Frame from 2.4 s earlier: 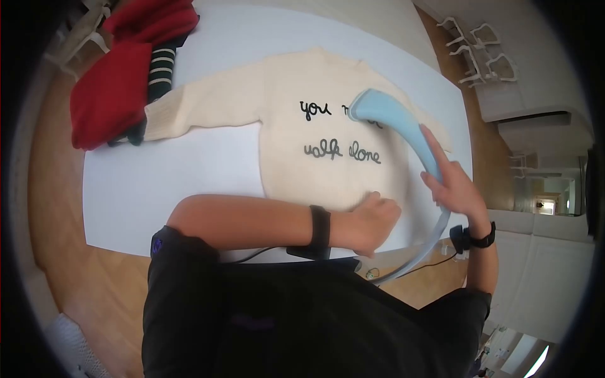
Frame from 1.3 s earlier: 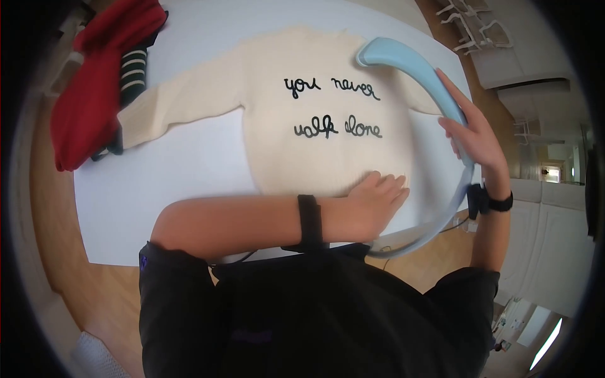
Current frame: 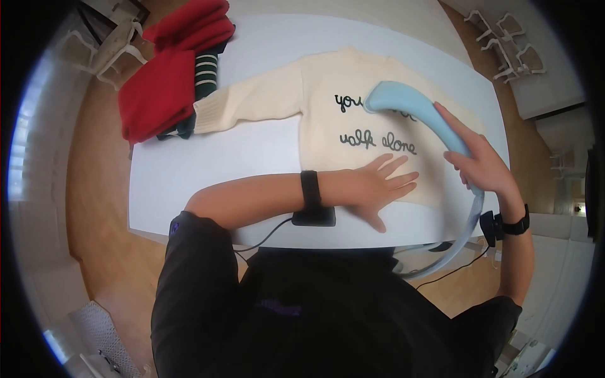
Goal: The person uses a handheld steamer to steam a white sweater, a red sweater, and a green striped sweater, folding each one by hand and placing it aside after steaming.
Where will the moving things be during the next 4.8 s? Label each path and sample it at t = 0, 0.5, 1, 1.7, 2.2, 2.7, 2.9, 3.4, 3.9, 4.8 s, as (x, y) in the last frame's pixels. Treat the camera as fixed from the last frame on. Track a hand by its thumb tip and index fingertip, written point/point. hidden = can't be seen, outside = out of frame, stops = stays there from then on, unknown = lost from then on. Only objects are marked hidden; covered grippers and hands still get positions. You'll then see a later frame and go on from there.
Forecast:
light blue handheld steamer: (420, 106) (389, 97) (354, 143) (376, 82) (399, 101) (383, 79) (380, 68) (331, 78) (307, 81) (395, 104)
left hand: (379, 226)/(412, 184) (378, 239)/(408, 192) (378, 246)/(409, 194) unknown
right hand: (454, 156)/(437, 105) (444, 155)/(416, 94) (410, 193)/(375, 132) (413, 122)/(384, 75) (445, 149)/(411, 91) (421, 112)/(386, 66) (416, 97)/(376, 52) (375, 103)/(327, 63) (356, 105)/(304, 62) (444, 148)/(405, 95)

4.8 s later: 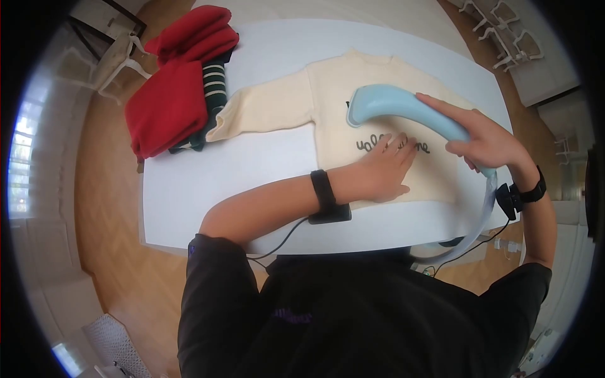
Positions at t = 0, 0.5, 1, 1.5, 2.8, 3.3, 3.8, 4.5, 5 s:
light blue handheld steamer: (410, 106) (405, 76) (400, 101) (413, 107) (387, 150) (433, 136) (434, 138) (448, 141) (430, 121)
left hand: (406, 189)/(410, 147) (417, 203)/(426, 166) (407, 236)/(428, 191) (405, 235)/(427, 190) (399, 245)/(422, 204) (404, 244)/(431, 198) (402, 245)/(429, 199) (411, 244)/(428, 196) unknown
right hand: (459, 147)/(419, 96) (443, 115)/(409, 63) (434, 137)/(406, 86) (458, 156)/(425, 99) (434, 202)/(413, 143) (467, 182)/(443, 124) (462, 180)/(450, 127) (484, 194)/(468, 140) (461, 166)/(446, 117)

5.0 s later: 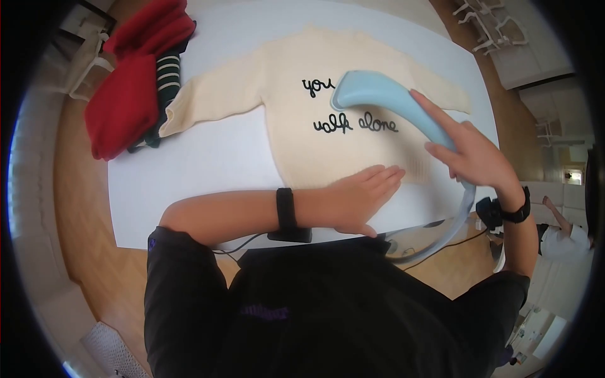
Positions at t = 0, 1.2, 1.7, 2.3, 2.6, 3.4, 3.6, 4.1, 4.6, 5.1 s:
light blue handheld steamer: (397, 98) (408, 77) (440, 113) (438, 92) (419, 54) (478, 112) (482, 120) (486, 105) (465, 89) (428, 130)
right hand: (434, 148)/(415, 94) (441, 119)/(425, 72) (472, 177)/(462, 115) (461, 131)/(448, 84) (437, 85)/(427, 46) (491, 148)/(487, 108) (494, 157)/(490, 118) (496, 141)/(495, 106) (474, 124)/(473, 88) (464, 183)/(446, 123)

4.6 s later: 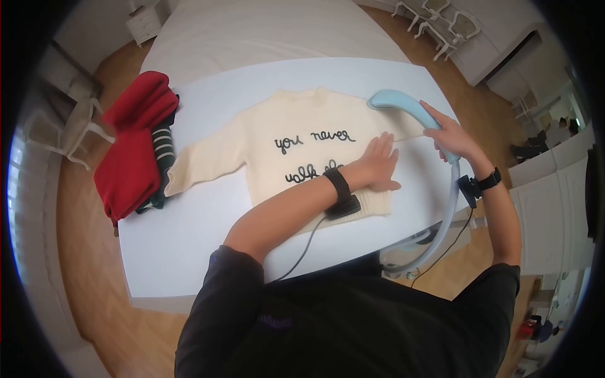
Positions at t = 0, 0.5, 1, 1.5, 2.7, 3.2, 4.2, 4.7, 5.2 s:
light blue handheld steamer: (412, 107) (379, 155) (314, 134) (356, 151) (340, 141) (333, 137) (261, 136) (218, 139) (334, 155)
left hand: (398, 186)/(395, 148) (371, 262)/(385, 213) (369, 261)/(380, 213) (369, 261)/(382, 206) (369, 260)/(385, 207) (369, 262)/(384, 209) (366, 267)/(386, 209) (366, 265)/(384, 208) (370, 264)/(384, 208)
right hand: (428, 134)/(421, 102) (421, 189)/(393, 144) (358, 158)/(324, 119) (404, 182)/(372, 141) (388, 169)/(356, 128) (378, 161)/(345, 123) (301, 150)/(262, 119) (245, 148)/(211, 123) (387, 185)/(350, 143)

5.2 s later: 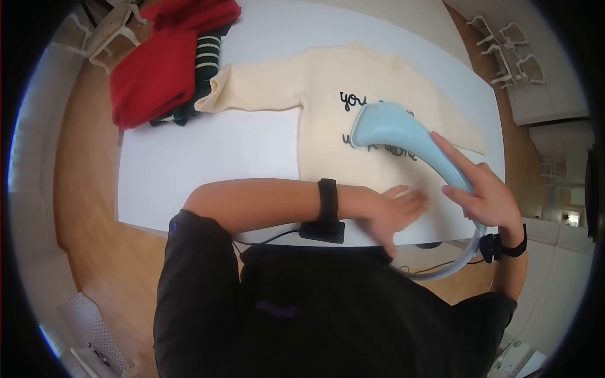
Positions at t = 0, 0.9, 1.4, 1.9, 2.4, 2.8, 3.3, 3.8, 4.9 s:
light blue handheld steamer: (414, 137) (413, 140) (352, 141) (417, 175) (404, 110) (392, 80) (394, 81) (414, 80) (446, 113)
right hand: (453, 191)/(436, 133) (452, 200)/(436, 137) (400, 184)/(367, 125) (453, 230)/(444, 175) (438, 152)/(417, 98) (415, 113)/(396, 68) (415, 111)/(395, 65) (435, 121)/(421, 71) (463, 158)/(461, 115)

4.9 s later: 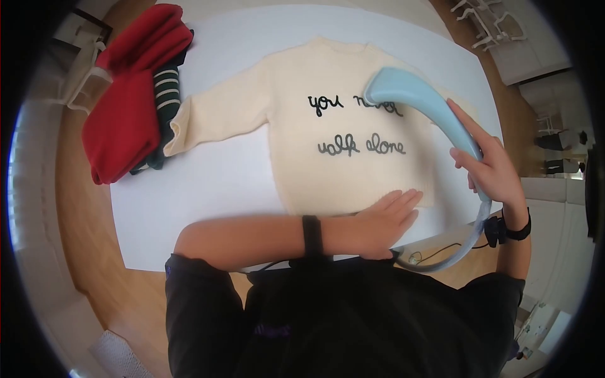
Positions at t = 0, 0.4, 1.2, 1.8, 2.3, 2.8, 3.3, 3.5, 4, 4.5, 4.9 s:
light blue handheld steamer: (430, 102) (415, 69) (457, 105) (452, 77) (474, 118) (467, 102) (485, 129) (486, 130) (488, 132) (487, 120) (472, 95)
left hand: (390, 254)/(415, 211) (389, 255)/(418, 211) (389, 264)/(421, 211) (397, 274)/(420, 207) (394, 276)/(420, 209) (391, 269)/(421, 210) unknown
right hand: (456, 151)/(448, 101) (436, 107)/(425, 65) (474, 148)/(470, 106) (467, 118)/(465, 78) (491, 162)/(494, 125) (482, 141)/(481, 108) (498, 171)/(503, 138) (497, 170)/(500, 138) (497, 169)/(502, 137) (496, 160)/(497, 128) (495, 153)/(497, 106)

